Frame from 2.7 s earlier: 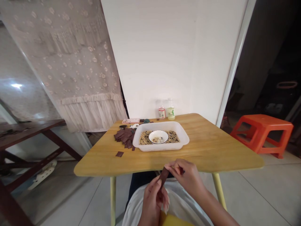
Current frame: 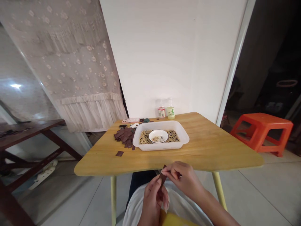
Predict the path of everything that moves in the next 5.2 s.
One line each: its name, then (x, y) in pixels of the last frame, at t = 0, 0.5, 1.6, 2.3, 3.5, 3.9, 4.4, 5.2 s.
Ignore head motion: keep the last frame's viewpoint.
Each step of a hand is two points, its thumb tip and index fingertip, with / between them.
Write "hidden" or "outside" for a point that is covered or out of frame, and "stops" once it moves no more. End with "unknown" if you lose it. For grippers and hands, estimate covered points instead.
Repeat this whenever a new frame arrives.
small brown fabric pouch: (163, 176) (164, 175) (164, 175) (164, 175) (163, 174) (163, 174) (156, 128) (156, 126)
left hand: (161, 178)/(168, 174) (161, 178)/(168, 173) (161, 178)/(168, 174) (162, 178)/(168, 174) (160, 177)/(166, 172) (161, 178)/(167, 172) (156, 130)/(158, 133) (154, 125)/(154, 128)
right hand: (167, 172)/(177, 181) (169, 167)/(179, 177) (169, 167)/(180, 176) (169, 167)/(180, 175) (169, 169)/(179, 178) (168, 169)/(180, 179) (159, 127)/(169, 131) (158, 119)/(166, 119)

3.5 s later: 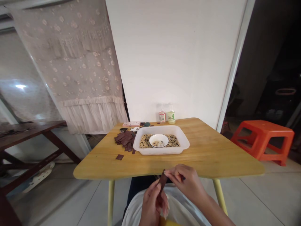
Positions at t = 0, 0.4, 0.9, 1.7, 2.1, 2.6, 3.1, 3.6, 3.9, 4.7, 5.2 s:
small brown fabric pouch: (163, 180) (163, 179) (157, 132) (157, 130) (155, 128) stops
left hand: (161, 182)/(167, 177) (161, 183)/(167, 178) (157, 135)/(159, 137) (155, 129)/(155, 132) (154, 129)/(155, 131) (154, 128)/(154, 130) (153, 128)/(154, 128) stops
right hand: (169, 174)/(180, 184) (169, 174)/(181, 184) (161, 131)/(170, 136) (159, 123)/(167, 124) (158, 126)/(165, 126) stops

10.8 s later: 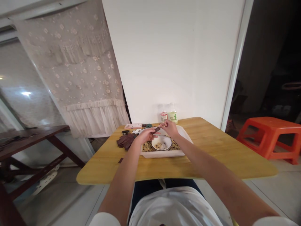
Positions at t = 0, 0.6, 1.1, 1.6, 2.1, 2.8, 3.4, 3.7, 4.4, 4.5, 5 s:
right hand: (160, 126)/(167, 126) (158, 128)/(165, 127) (157, 128)/(162, 127) (156, 129)/(161, 128) (157, 128)/(162, 128) (157, 128)/(163, 127) (158, 128)/(164, 127) (157, 128)/(164, 127) (157, 128)/(160, 124) stops

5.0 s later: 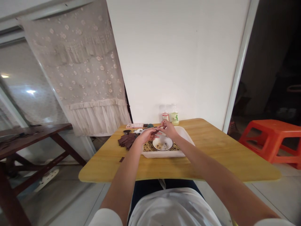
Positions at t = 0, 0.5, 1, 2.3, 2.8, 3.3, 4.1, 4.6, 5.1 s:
right hand: (158, 128)/(162, 126) (158, 129)/(161, 126) (158, 128)/(162, 125) (168, 129)/(169, 129) unknown

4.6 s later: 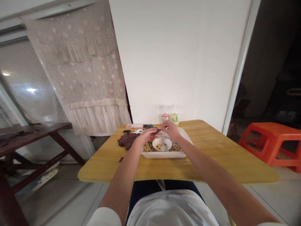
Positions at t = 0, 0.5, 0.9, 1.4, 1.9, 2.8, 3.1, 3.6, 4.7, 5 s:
right hand: (160, 128)/(163, 125) (161, 128)/(163, 125) (161, 128)/(163, 125) (161, 128)/(163, 126) (161, 128)/(164, 126) (161, 128)/(165, 129) (161, 128)/(165, 129) (161, 127)/(166, 129) (161, 129)/(166, 131) (163, 126)/(168, 128)

